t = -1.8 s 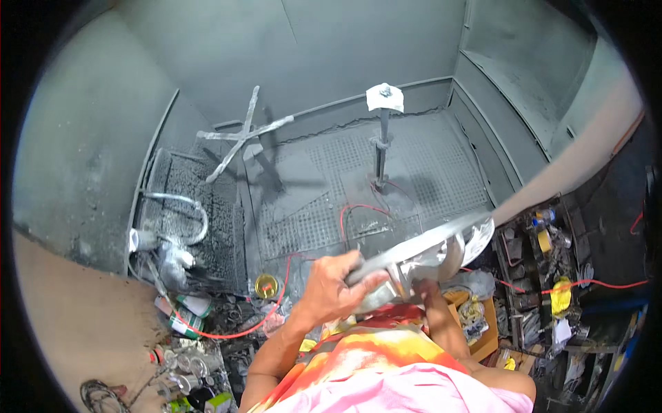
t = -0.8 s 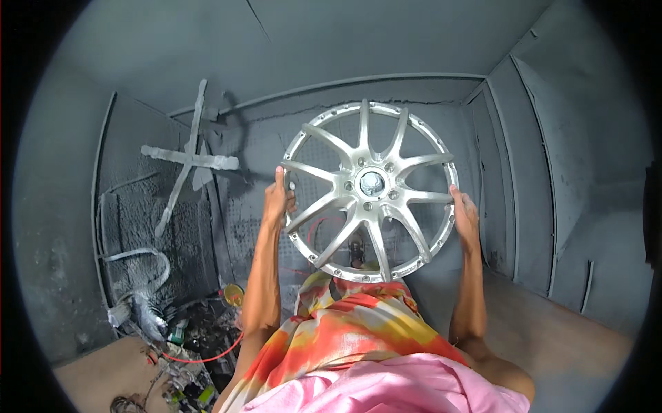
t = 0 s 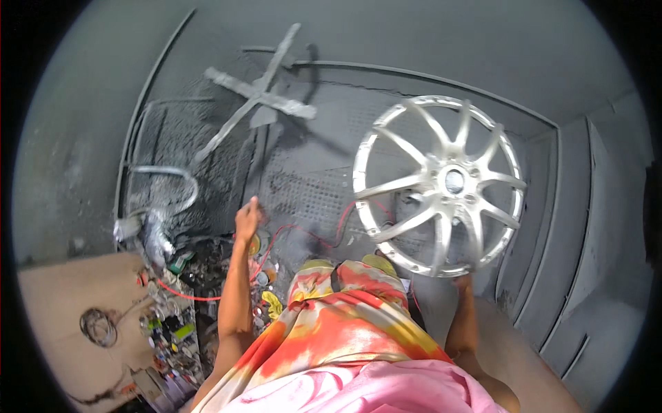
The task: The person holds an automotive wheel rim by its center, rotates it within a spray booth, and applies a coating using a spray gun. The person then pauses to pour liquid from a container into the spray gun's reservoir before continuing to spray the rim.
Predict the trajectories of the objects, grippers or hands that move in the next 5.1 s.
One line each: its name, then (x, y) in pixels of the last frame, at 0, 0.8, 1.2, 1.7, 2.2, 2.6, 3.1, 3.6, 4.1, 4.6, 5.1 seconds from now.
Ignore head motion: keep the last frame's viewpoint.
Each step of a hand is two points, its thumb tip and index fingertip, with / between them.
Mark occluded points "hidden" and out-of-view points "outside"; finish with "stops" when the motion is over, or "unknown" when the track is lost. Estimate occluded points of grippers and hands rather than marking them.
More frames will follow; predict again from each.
silver spoked wheel rim: (451, 183) (446, 185) (446, 185) (446, 185) (446, 185) (446, 185) (450, 183) (448, 185) (440, 182) (444, 194) (440, 184)
paint spray gun with cup and red hose: (132, 240) (132, 240) (142, 219) (294, 217) (558, 310) (533, 279) (505, 209) (499, 183) (469, 108) (535, 143) (507, 292)
left hand: (258, 193)/(264, 208) (152, 239)/(145, 239) (158, 227)/(155, 224) (312, 217)/(312, 200) (496, 345)/(511, 323) (457, 267)/(463, 263) (428, 180)/(432, 169) (433, 168)/(436, 160) (434, 145)/(432, 130) (432, 104)/(430, 108) (390, 111)/(391, 130)
right hand: (461, 264)/(459, 262) (328, 261)/(338, 264) (231, 241)/(239, 232) (300, 181)/(339, 166) (543, 299)/(551, 285) (509, 275)/(518, 262) (479, 229)/(492, 223) (467, 204)/(481, 202) (453, 144)/(467, 142) (519, 146)/(529, 148) (492, 289)/(498, 289)

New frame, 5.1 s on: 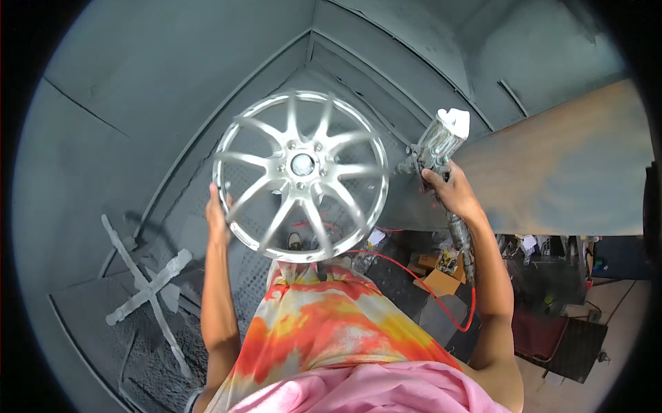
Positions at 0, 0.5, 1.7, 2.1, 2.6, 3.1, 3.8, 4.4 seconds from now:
paint spray gun with cup and red hose: (434, 155) (427, 202) (336, 237) (358, 152) (374, 151) (381, 158) (474, 200) (492, 238)
left hand: (214, 183)/(231, 190) (331, 243)/(334, 242) (267, 249)/(269, 246) (254, 193)/(247, 183) (262, 184)/(255, 168) (255, 175)/(256, 167) (227, 201)/(234, 201) (322, 281)/(320, 277)
right hand: (424, 167)/(427, 159) (419, 224)/(419, 217) (342, 269)/(335, 249) (350, 183)/(354, 170) (370, 185)/(377, 172) (373, 200)/(378, 183) (461, 243)/(466, 212) (478, 271)/(479, 244)

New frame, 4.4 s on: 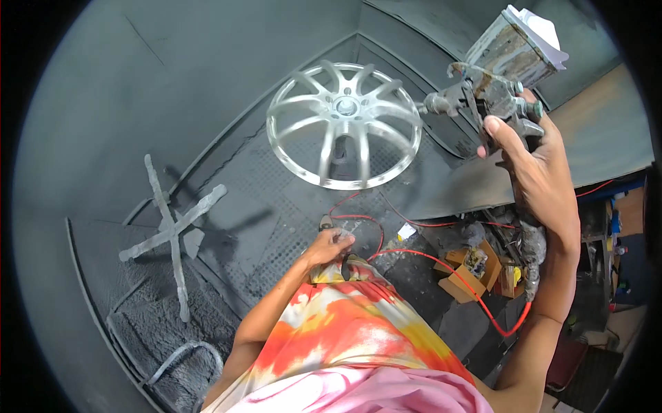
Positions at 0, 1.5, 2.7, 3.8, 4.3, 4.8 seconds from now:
paint spray gun with cup and red hose: (494, 89) (410, 83) (359, 39) (385, 36) (359, 38) (373, 38)
left hand: (353, 238)/(351, 238) (318, 217)/(319, 227) (263, 137)/(288, 145) (260, 122)/(288, 133) (273, 155)/(306, 171) (263, 129)/(290, 139)
right hand: (492, 115)/(490, 107) (399, 112)/(403, 99) (345, 52)/(359, 49) (369, 47)/(383, 45) (345, 50)/(356, 48) (356, 51)/(371, 47)

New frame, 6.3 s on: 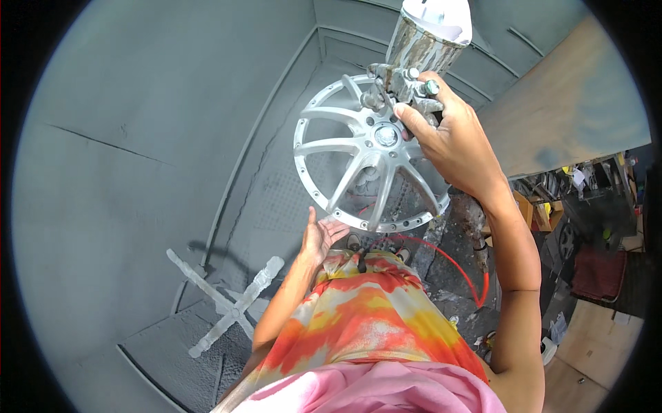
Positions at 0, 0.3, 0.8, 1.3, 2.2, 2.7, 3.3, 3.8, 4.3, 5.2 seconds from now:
silver spoked wheel rim: (383, 141) (383, 141) (379, 142) (387, 140) (352, 129) (354, 128) (361, 130) (380, 143) stops
paint spray gun with cup and red hose: (409, 78) (404, 85) (524, 112) (576, 186) (491, 281) (495, 280) (523, 265) (512, 283) (538, 276) (568, 221)
left hand: (309, 204)/(341, 214) (306, 200)/(328, 199) (334, 217)/(346, 209) (387, 223)/(389, 216) (254, 169)/(280, 171) (260, 182)/(283, 183) (272, 196)/(296, 196) (454, 305)/(451, 300) (489, 341)/(477, 335) (394, 233)/(397, 228)
right hand: (404, 106)/(412, 93) (401, 110)/(408, 98) (514, 137)/(515, 125) (562, 212)/(563, 196) (470, 303)/(485, 285) (476, 300)/(490, 283) (505, 281)/(519, 268) (496, 311)/(502, 294) (523, 311)/(532, 284) (556, 247)/(555, 227)

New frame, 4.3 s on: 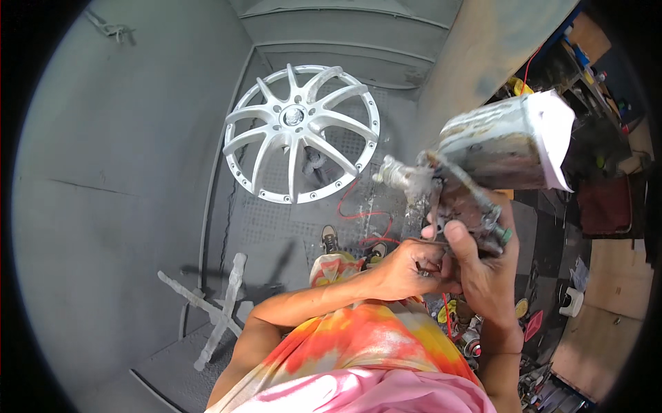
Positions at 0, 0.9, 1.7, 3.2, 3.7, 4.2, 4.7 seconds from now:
paint spray gun with cup and red hose: (471, 181) (415, 74) (448, 155) (442, 111) (447, 131) (453, 120) (456, 119)
left hand: (451, 285)/(430, 279) (334, 202)/(338, 197) (249, 196)/(253, 194) (228, 194)/(242, 190) (250, 202)/(279, 195) (224, 187)/(249, 184) (234, 195)/(261, 189)
right hand: (448, 221)/(457, 188) (414, 108)/(413, 94) (437, 183)/(447, 170) (434, 141)/(439, 126) (436, 158)/(441, 145) (445, 140)/(447, 128) (452, 143)/(456, 127)

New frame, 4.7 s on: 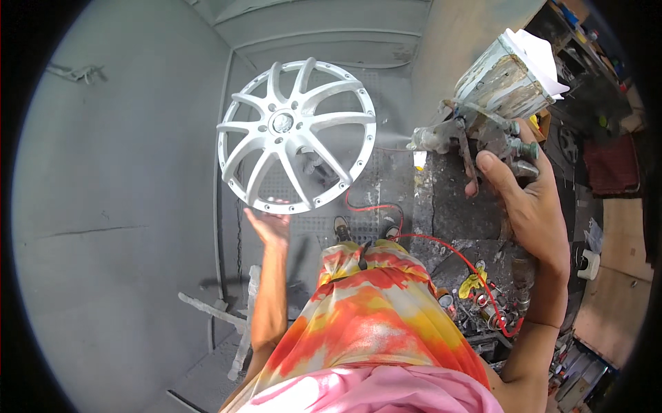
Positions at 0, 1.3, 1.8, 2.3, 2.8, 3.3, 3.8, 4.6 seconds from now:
silver spoked wheel rim: (287, 128) (287, 127) (282, 132) (288, 129) (282, 142) (274, 139) (270, 134) (244, 127)
paint spray gun with cup and red hose: (486, 120) (477, 114) (476, 127) (481, 110) (409, 94) (296, 33) (439, 148) (436, 105)
left hand: (242, 205)/(269, 193) (246, 206)/(276, 191) (215, 199)/(242, 182) (230, 199)/(255, 189) (220, 199)/(248, 190) (228, 195)/(254, 187) (224, 193)/(253, 181) (255, 206)/(288, 192)
right hand: (485, 150)/(485, 126) (472, 150)/(474, 118) (464, 165)/(469, 134) (477, 148)/(478, 117) (411, 135)/(406, 102) (289, 65)/(308, 29) (421, 177)/(428, 156) (420, 131)/(429, 123)

